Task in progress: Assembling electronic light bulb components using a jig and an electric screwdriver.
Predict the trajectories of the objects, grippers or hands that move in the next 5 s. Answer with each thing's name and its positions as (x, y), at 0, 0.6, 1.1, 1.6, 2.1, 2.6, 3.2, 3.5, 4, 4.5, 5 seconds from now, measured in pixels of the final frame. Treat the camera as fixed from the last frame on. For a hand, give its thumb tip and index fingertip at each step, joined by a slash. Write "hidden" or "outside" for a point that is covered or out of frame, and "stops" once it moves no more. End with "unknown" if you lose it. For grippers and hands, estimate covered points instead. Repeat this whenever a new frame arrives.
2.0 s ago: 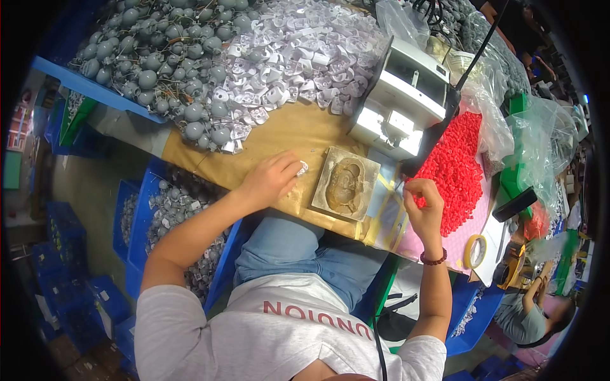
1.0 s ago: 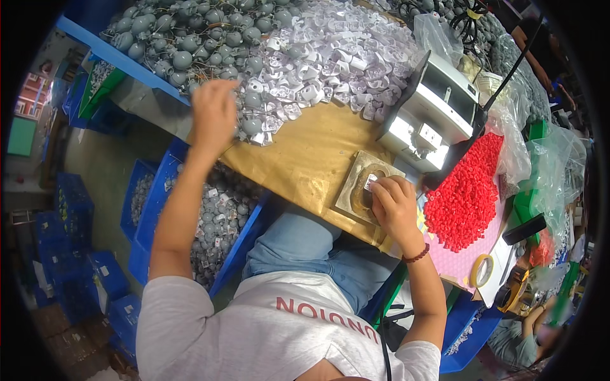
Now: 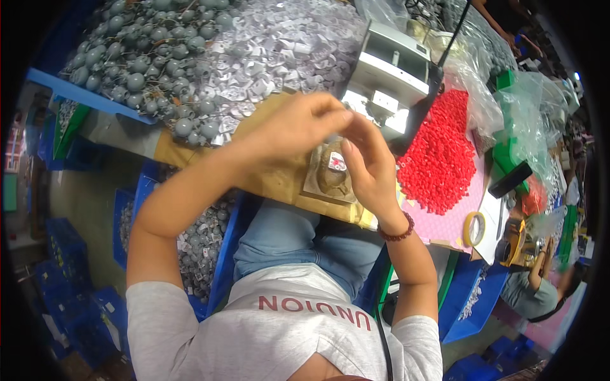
black electric screwdriver: (419, 110) (419, 110) (419, 110) (419, 110) (419, 110) (419, 110) (422, 110) (483, 118) (417, 63) (407, 108) (408, 129)
wired pair of grey balls: (233, 113) (309, 176) (314, 185) (303, 156) (363, 152) (342, 151) (343, 153) (344, 153) (345, 154) hidden hidden
left hand: (340, 119)/(339, 122) (327, 194)/(329, 169) (319, 189)/(320, 174) (320, 180)/(335, 162) (320, 178)/(336, 163) (323, 176)/(334, 161) (335, 167)/(344, 149) (334, 166)/(342, 149) (335, 167)/(342, 149) (336, 165)/(335, 154) (333, 166)/(339, 151)
right hand: (341, 148)/(348, 118) (353, 169)/(349, 156) (345, 176)/(338, 163) (359, 181)/(357, 165) (365, 156)/(363, 145) (336, 159)/(352, 153) (413, 109)/(426, 100) (451, 93)/(473, 87) (383, 62)/(391, 60) (353, 113)/(366, 116) (345, 139)/(362, 122)

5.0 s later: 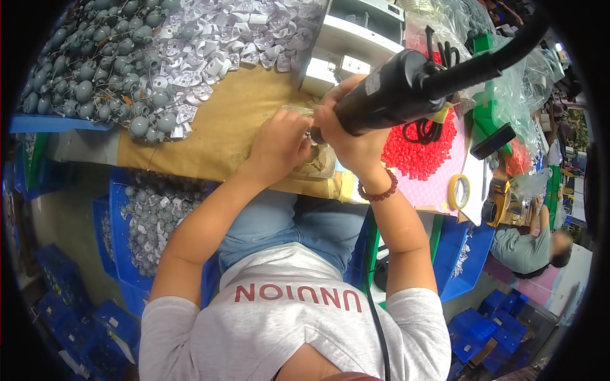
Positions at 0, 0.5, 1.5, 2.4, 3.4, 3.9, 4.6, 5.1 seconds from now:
black electric screwdriver: (386, 95) (384, 91) (400, 83) stops
wired pair of grey balls: hidden hidden hidden hidden hidden hidden (145, 124) (131, 123)
left hand: (304, 141)/(309, 124) (303, 141)/(309, 123) (306, 144)/(310, 125) (253, 72)/(252, 60) (309, 145)/(312, 134) (247, 128)/(244, 105) (153, 123)/(141, 106) (140, 121)/(130, 109)
right hand: (314, 112)/(333, 92) (327, 102)/(348, 82) (335, 93)/(323, 94) (387, 127)/(387, 119) (391, 125)/(394, 121) (404, 126)/(404, 119) (329, 224)/(329, 220) (302, 235)/(300, 233)

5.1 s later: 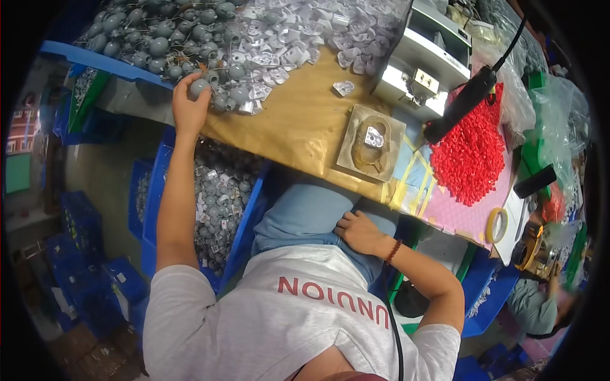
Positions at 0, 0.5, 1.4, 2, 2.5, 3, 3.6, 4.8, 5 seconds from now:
wired pair of grey balls: (199, 90) (211, 100) (242, 47) (306, 167) (347, 185) (349, 161) (347, 129) (377, 130) (379, 128)
left hand: (210, 89)/(201, 77) (218, 102)/(211, 88) (238, 24)/(236, 25) (333, 134)/(341, 139) (367, 155)/(375, 167) (359, 164)/(362, 154) (352, 152)/(374, 134) (352, 151)/(367, 141) (357, 147)/(369, 132)
right hand: (343, 236)/(340, 234) (344, 235)/(342, 234) (356, 239)/(356, 235) (371, 149)/(374, 141) (377, 167)/(372, 151) (381, 152)/(376, 139) (383, 163)/(377, 140) (373, 136)/(386, 130) (372, 136)/(389, 124)

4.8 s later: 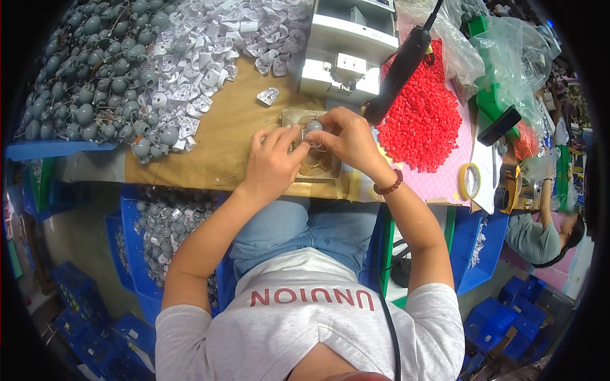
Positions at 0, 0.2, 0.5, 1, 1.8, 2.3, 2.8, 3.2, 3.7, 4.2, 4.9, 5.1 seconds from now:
black electric screwdriver: (398, 74) (398, 74) (398, 74) (464, 79) (384, 53) (371, 80) (365, 92) (413, 80) (391, 65) stops
left hand: (294, 158)/(305, 144) (297, 152)/(305, 134) (307, 146)/(311, 125) (308, 143)/(311, 125) (310, 144)/(311, 127) (309, 144)/(310, 127) (308, 144)/(308, 126) (311, 144)/(310, 122) (309, 148)/(310, 128) (311, 148)/(314, 128) (251, 122)/(246, 111) (281, 94)/(274, 84)
right hand: (310, 136)/(323, 125) (309, 137)/(324, 119) (371, 101)/(391, 83) (424, 58)/(449, 47) (329, 70)/(352, 30) (312, 105)/(329, 78) (307, 123)/(321, 103) (412, 73)/(418, 68) (320, 115)/(322, 114) (330, 89)/(320, 94) (384, 128)/(383, 122) (387, 128)/(384, 122)

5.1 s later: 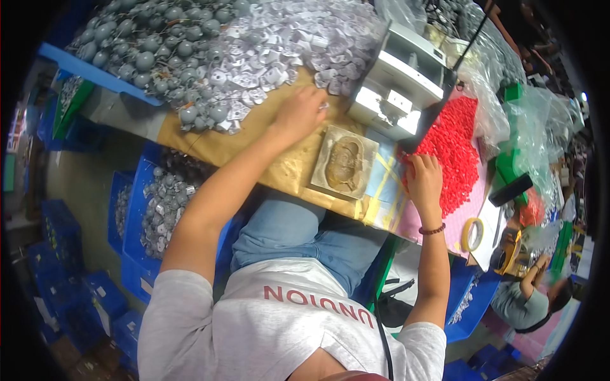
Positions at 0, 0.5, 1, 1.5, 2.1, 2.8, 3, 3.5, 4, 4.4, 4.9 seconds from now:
small white plastic housing: (322, 105) (349, 161) (346, 157) stops
wired pair of grey balls: hidden hidden (181, 113) (194, 60) (356, 163) (322, 178) (321, 183) (320, 148) (377, 155) (356, 148) (353, 146)
tiny red plastic insert: hidden (415, 160) (404, 174) (381, 168) (348, 161) hidden hidden hidden hidden hidden hidden
left hand: (328, 110)/(324, 100) (348, 169)/(349, 155) (189, 110)/(179, 105) (162, 59)/(177, 60) (342, 169)/(344, 136) (331, 191)/(333, 167) (328, 196)/(331, 171) (335, 180)/(348, 157) (334, 175)/(345, 159) (333, 174)/(342, 160) (337, 164)/(344, 150)
right hand: (411, 166)/(410, 161) (414, 161)/(418, 158) (383, 165)/(390, 163) (346, 165)/(349, 158) (359, 163)/(359, 150) (352, 172)/(345, 157) (353, 176)/(347, 160) (371, 175)/(364, 158) (382, 165)/(386, 148) (357, 157)/(359, 135) (350, 157)/(355, 137)

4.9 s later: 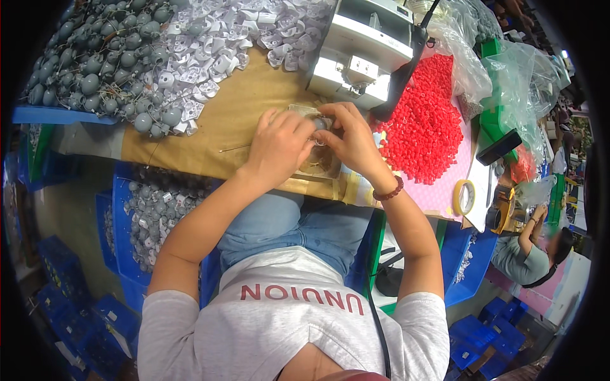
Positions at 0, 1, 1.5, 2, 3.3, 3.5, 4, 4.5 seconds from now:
black electric screwdriver: (401, 73) (444, 28) (394, 56) (385, 73) (405, 78) stops
wired pair of grey balls: (320, 124) (321, 125) (321, 125) hidden (321, 132) (322, 131) (322, 131) (190, 248)
left hand: (307, 145)/(311, 129) (312, 143)/(317, 123) (310, 143)/(312, 126) (311, 141)/(314, 123) (311, 143)/(314, 123) (311, 145)/(317, 125) (313, 145)/(317, 127) (201, 243)/(209, 227)
right hand: (319, 135)/(321, 113) (404, 11)/(416, 11) (340, 61)/(368, 27) (331, 82)/(360, 43) (405, 97)/(419, 88) (335, 124)/(335, 113) (350, 92)/(340, 94) (387, 130)/(389, 124)

